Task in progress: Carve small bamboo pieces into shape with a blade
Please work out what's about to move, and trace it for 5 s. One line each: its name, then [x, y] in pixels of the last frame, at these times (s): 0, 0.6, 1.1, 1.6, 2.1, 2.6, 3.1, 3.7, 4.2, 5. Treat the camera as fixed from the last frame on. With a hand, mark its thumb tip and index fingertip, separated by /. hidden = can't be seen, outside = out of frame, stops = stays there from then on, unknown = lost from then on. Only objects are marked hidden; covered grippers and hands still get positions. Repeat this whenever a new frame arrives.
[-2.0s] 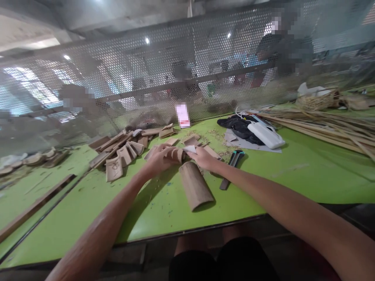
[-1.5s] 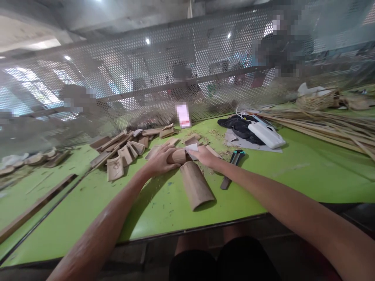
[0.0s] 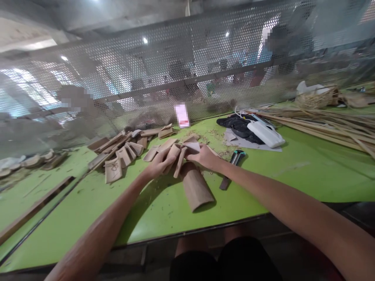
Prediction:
small hollow bamboo cup piece: [175, 158] [174, 157] [172, 157] [168, 150] [163, 149] [162, 150] [163, 150] [172, 156] stops
folded grey sandpaper: [192, 147] [187, 154] [183, 156] [188, 149] [190, 149] [191, 150] [191, 151] [189, 151] [185, 154] [184, 154]
left hand: [176, 155]/[179, 150] [183, 166]/[183, 146] [183, 170]/[183, 145] [179, 159]/[174, 141] [176, 153]/[168, 142] [175, 156]/[166, 141] [173, 157]/[166, 142] [177, 162]/[175, 146] [182, 165]/[178, 147] [182, 164]/[179, 146]
right hand: [185, 157]/[180, 151] [182, 162]/[173, 152] [181, 162]/[170, 155] [184, 151]/[174, 143] [186, 153]/[179, 147] [186, 153]/[179, 148] [186, 154]/[179, 149] [185, 153]/[184, 150] [185, 153]/[180, 160] [180, 160]/[175, 146]

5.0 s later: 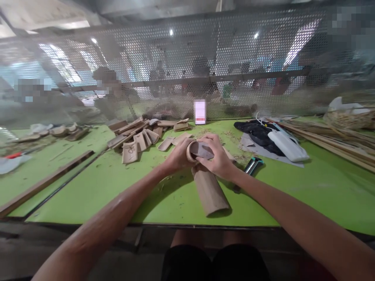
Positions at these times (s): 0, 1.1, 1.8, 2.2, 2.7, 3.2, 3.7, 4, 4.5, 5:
small hollow bamboo cup piece: [191, 152] [190, 153] [181, 160] [180, 160] [181, 159] [184, 163] [183, 164] [182, 164] [182, 164] [184, 156]
folded grey sandpaper: [203, 151] [199, 148] [188, 162] [185, 162] [189, 155] [191, 166] [188, 166] [187, 164] [187, 168] [189, 154]
left hand: [196, 161]/[197, 143] [194, 161]/[197, 145] [182, 174]/[197, 154] [181, 175]/[194, 159] [182, 174]/[194, 157] [184, 175]/[198, 161] [185, 178]/[198, 161] [184, 177]/[197, 161] [184, 177]/[199, 162] [192, 168]/[194, 157]
right hand: [197, 157]/[195, 142] [200, 159]/[191, 162] [194, 162]/[183, 157] [196, 161]/[179, 156] [199, 155]/[184, 155] [194, 163]/[188, 167] [191, 162]/[190, 166] [191, 164]/[186, 164] [192, 169]/[182, 169] [200, 159]/[184, 142]

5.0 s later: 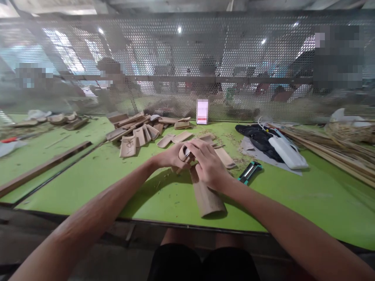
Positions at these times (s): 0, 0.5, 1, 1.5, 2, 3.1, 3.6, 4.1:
small hollow bamboo cup piece: [184, 155] [188, 156] [187, 159] [187, 160] [188, 158] [187, 146] [188, 144] hidden
folded grey sandpaper: [189, 153] [191, 153] [191, 158] [192, 161] [191, 158] [194, 155] [193, 153] [191, 156]
left hand: [191, 168]/[193, 157] [194, 171]/[201, 150] [192, 171]/[200, 152] [191, 173]/[202, 154] [194, 171]/[201, 155] [189, 131]/[190, 139] [188, 127]/[191, 136] unknown
right hand: [200, 159]/[185, 140] [201, 157]/[187, 149] [198, 156]/[184, 155] [195, 160]/[187, 163] [194, 162]/[189, 167] [195, 159]/[193, 161] [195, 159]/[193, 156] [195, 162]/[191, 159]

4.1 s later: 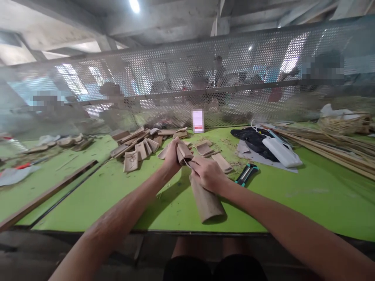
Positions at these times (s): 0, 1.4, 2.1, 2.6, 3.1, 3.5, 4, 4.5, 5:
small hollow bamboo cup piece: hidden [182, 152] [180, 152] [181, 153] [182, 153] [189, 158] [190, 151] [191, 152] [192, 153]
folded grey sandpaper: [189, 164] [190, 159] [198, 156] [198, 158] [203, 151] [204, 154] [209, 149] [201, 156] [201, 156]
right hand: [193, 169]/[189, 167] [193, 163]/[187, 155] [203, 151]/[204, 160] [201, 154]/[197, 152] [200, 153]/[203, 151] [199, 156]/[196, 154] [205, 148]/[199, 139] [196, 157]/[188, 150] [197, 156]/[190, 147]

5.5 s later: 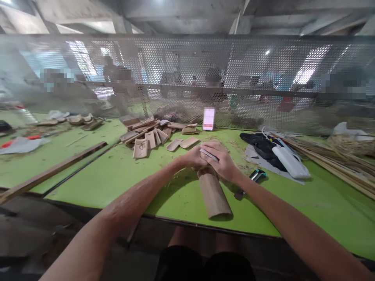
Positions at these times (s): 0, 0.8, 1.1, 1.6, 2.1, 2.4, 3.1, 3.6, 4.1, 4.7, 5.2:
folded grey sandpaper: [209, 155] [213, 156] [212, 157] [214, 154] [210, 158] [210, 157] [216, 153] [219, 151] stops
left hand: [210, 163]/[218, 150] [214, 165]/[220, 150] [213, 165]/[224, 150] [212, 165]/[219, 150] [215, 167]/[224, 150] [213, 165]/[219, 151] [212, 166]/[215, 150] [213, 164]/[212, 148] [214, 170]/[213, 146] [214, 169]/[213, 147] [209, 166]/[211, 147]
right hand: [205, 154]/[198, 147] [210, 155]/[202, 147] [209, 155]/[201, 148] [210, 153]/[203, 147] [207, 158]/[201, 148] [207, 157]/[201, 148] [212, 152]/[207, 147] [215, 151]/[210, 147] stops

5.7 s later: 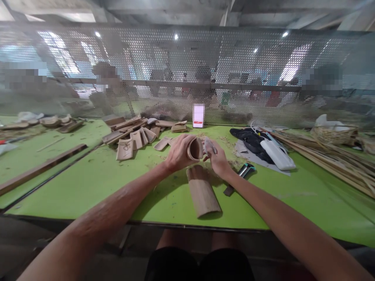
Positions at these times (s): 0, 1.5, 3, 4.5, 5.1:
small hollow bamboo cup piece: [194, 149] [188, 142] [190, 147] [190, 147] [193, 150]
folded grey sandpaper: [208, 147] [205, 150] [203, 155] stops
left hand: [199, 156]/[196, 137] [196, 149]/[191, 137] [195, 154]/[195, 141] [201, 154]/[197, 140] [204, 158]/[201, 143]
right hand: [205, 144]/[202, 142] [199, 150]/[196, 145] [196, 161]/[192, 141] [198, 163]/[193, 147] [198, 161]/[194, 146]

